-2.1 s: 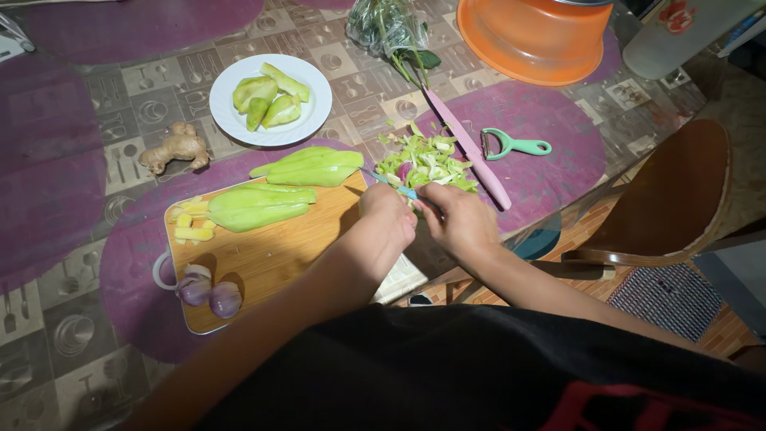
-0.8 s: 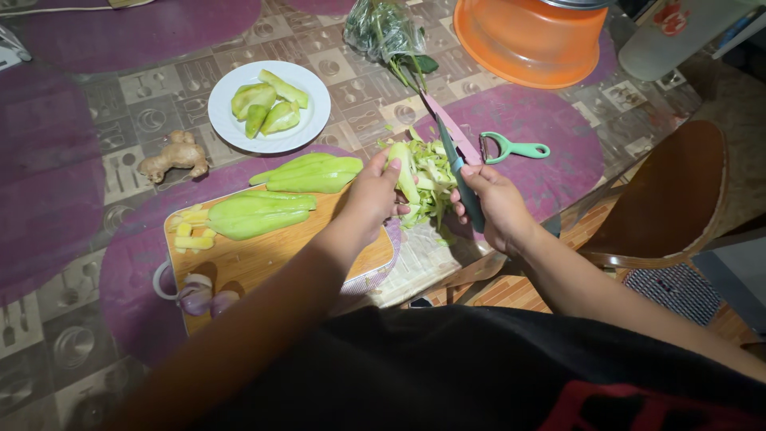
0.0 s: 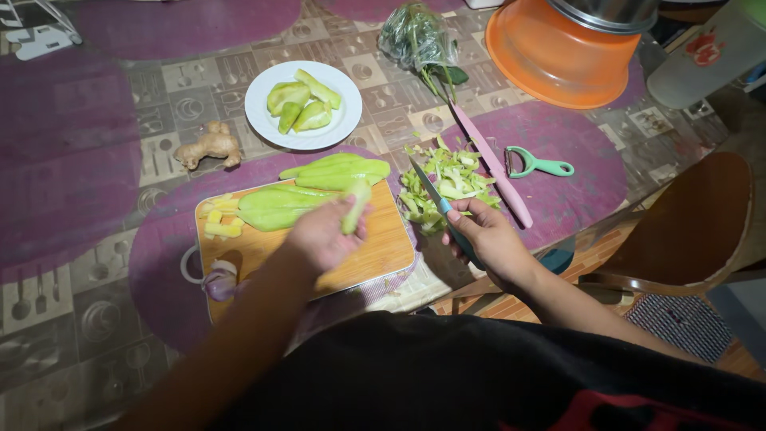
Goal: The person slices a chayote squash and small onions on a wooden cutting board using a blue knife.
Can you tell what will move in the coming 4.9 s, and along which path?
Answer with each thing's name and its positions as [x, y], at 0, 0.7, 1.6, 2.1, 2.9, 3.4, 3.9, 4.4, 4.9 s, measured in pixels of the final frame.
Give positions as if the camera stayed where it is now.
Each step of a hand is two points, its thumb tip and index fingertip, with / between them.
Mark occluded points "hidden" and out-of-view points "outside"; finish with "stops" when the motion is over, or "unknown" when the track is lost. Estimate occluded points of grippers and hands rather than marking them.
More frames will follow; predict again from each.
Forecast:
blue knife: [444, 208] [478, 206] [413, 229] [405, 229] [354, 202] [443, 189] [437, 200] [435, 203] [415, 216]
pale green chayote slice: [356, 206] [302, 88] [301, 104] stops
peeled chayote wedge: [281, 215] [281, 215] [284, 231] [285, 238] [288, 236] [288, 236] [288, 236] [288, 236] [296, 234]
left hand: [349, 195]/[357, 199] [269, 81]/[267, 66] [269, 244]/[259, 222] [263, 252]/[264, 227] [228, 220]/[207, 199] [10, 41]/[28, 60] [306, 122]/[311, 146] [225, 147]/[212, 146] [281, 252]/[265, 227]
right hand: [451, 212]/[445, 215] [487, 213]/[479, 214] [421, 237]/[415, 238] [396, 246]/[406, 248] [350, 222]/[348, 213] [435, 204]/[422, 197] [430, 213]/[420, 208] [432, 217]/[420, 215] [409, 230]/[403, 232]

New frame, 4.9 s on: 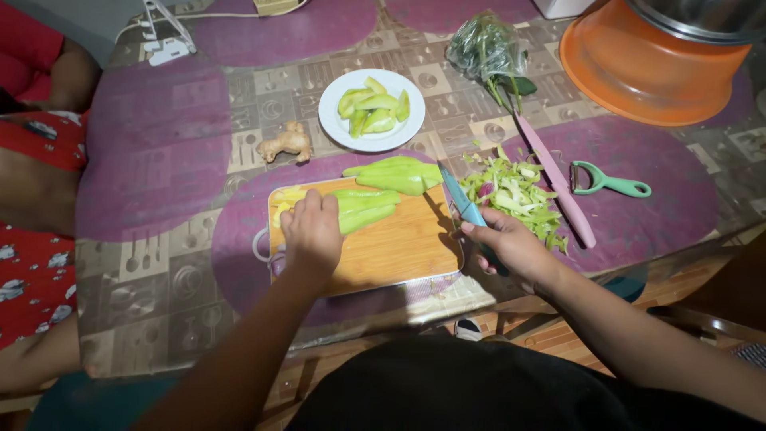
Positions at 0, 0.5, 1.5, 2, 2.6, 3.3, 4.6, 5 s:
blue knife: [470, 213] [470, 217] [474, 229] [464, 234] [465, 238] [458, 243] [422, 256] [422, 255]
peeled chayote wedge: [357, 218] [354, 218] [391, 250] [385, 242] [387, 237] [379, 242] [397, 247] [397, 244]
left hand: [341, 235]/[330, 209] [341, 237]/[326, 211] [385, 273]/[386, 240] [373, 255]/[369, 229] [387, 257]/[371, 252] [383, 270]/[361, 243] [400, 270]/[390, 248] [401, 269]/[391, 247]
right hand: [463, 225]/[456, 228] [465, 231]/[455, 230] [469, 244]/[458, 239] [463, 245]/[456, 253] [463, 251]/[458, 258] [456, 256]/[453, 265] [422, 270]/[431, 271] [419, 271]/[429, 273]

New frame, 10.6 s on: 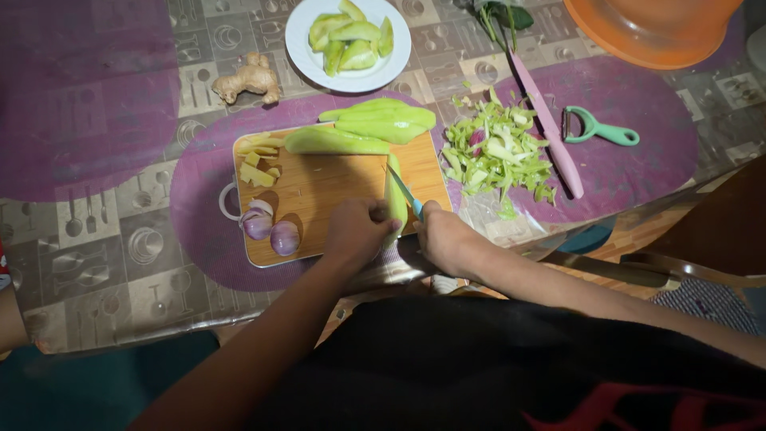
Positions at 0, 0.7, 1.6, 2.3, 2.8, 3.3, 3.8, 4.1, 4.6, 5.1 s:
blue knife: [416, 206] [412, 208] [423, 226] [417, 221] [411, 222] [441, 213] [468, 173] [477, 182] [491, 179] [489, 178]
peeled chayote wedge: [396, 201] [399, 201] [394, 210] [392, 208] [389, 212] [366, 204] [420, 170] [451, 152] [468, 154] [473, 160]
left hand: [398, 223]/[384, 212] [400, 222]/[388, 205] [393, 214]/[380, 199] [393, 214]/[382, 208] [393, 214]/[384, 205] [382, 212]/[346, 180] [403, 163]/[429, 167] [435, 159]/[453, 149] [450, 152]/[462, 152] [459, 158]/[461, 155]
right hand: [417, 226]/[431, 228] [418, 224]/[426, 222] [424, 245]/[439, 244] [436, 242]/[436, 240] [421, 237]/[430, 235] [441, 237]/[447, 235] [479, 181]/[462, 194] [484, 192]/[477, 200] [496, 192]/[497, 189] [491, 188]/[496, 187]

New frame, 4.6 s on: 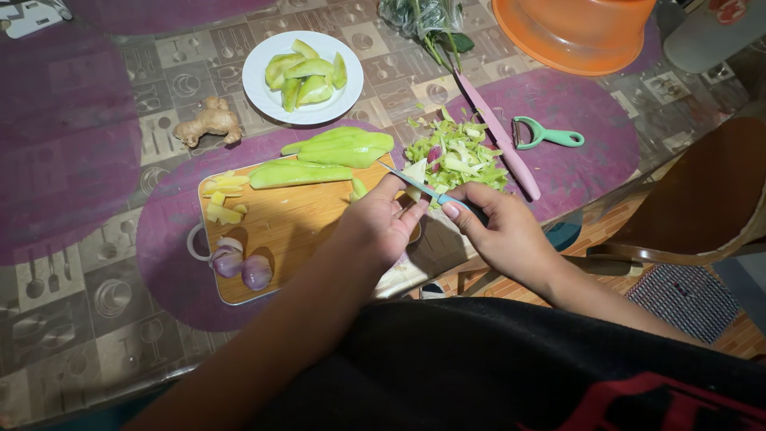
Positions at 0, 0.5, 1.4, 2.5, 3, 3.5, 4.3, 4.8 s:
blue knife: [440, 198] [440, 196] [419, 227] [482, 169] [487, 162] [470, 176] [489, 159] [459, 156]
peeled chayote wedge: [414, 178] [422, 182] [406, 222] [272, 55] stops
diagonal-cut chayote slice: [354, 199] [354, 199] [354, 199] [354, 199] [354, 199] [361, 206] [355, 88] [445, 136]
left hand: [403, 177]/[415, 176] [413, 182]/[415, 179] [396, 210]/[384, 222] [268, 62]/[255, 39] [317, 156]/[313, 166] [364, 221]/[352, 193] [336, 87]/[358, 83] [431, 149]/[450, 141]
right hand: [445, 209]/[448, 206] [442, 206]/[448, 204] [420, 234]/[427, 239] [491, 171]/[482, 142] [497, 157]/[481, 145] [471, 181]/[458, 170] [496, 160]/[476, 157] [465, 164]/[450, 146]

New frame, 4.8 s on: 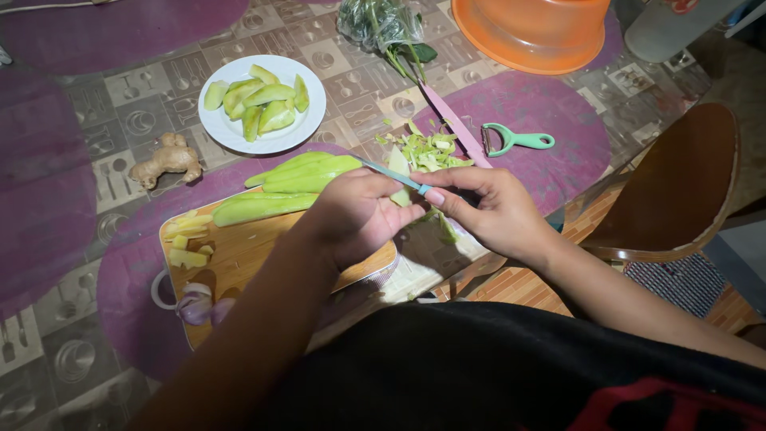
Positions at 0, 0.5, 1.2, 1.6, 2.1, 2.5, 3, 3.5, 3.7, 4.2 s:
blue knife: [421, 188] [437, 189] [452, 166] [444, 180] stops
pointed chayote slice: [337, 226] [337, 226] [337, 226] [337, 226] [337, 226] [337, 226] [337, 226] [338, 216] [342, 226] [235, 96]
diagonal-cut chayote slice: [399, 177] [417, 177] [411, 172] [417, 171] [424, 181] [299, 111] [274, 100] stops
left hand: [393, 182]/[412, 170] [416, 185]/[438, 169] [405, 159]/[426, 161] [417, 172]/[426, 168] [427, 175]/[434, 169] [302, 130]/[305, 118] [236, 106]/[228, 77] [357, 228]/[330, 217] [349, 224]/[339, 230] [231, 108]/[211, 98]
right hand: [428, 196]/[412, 177] [444, 197]/[435, 177] [460, 176]/[444, 153] [453, 193]/[435, 172] [462, 188]/[450, 167] [461, 186]/[446, 165] [454, 189]/[439, 168] [455, 185]/[444, 169] [457, 186]/[446, 174] [458, 190]/[444, 171]

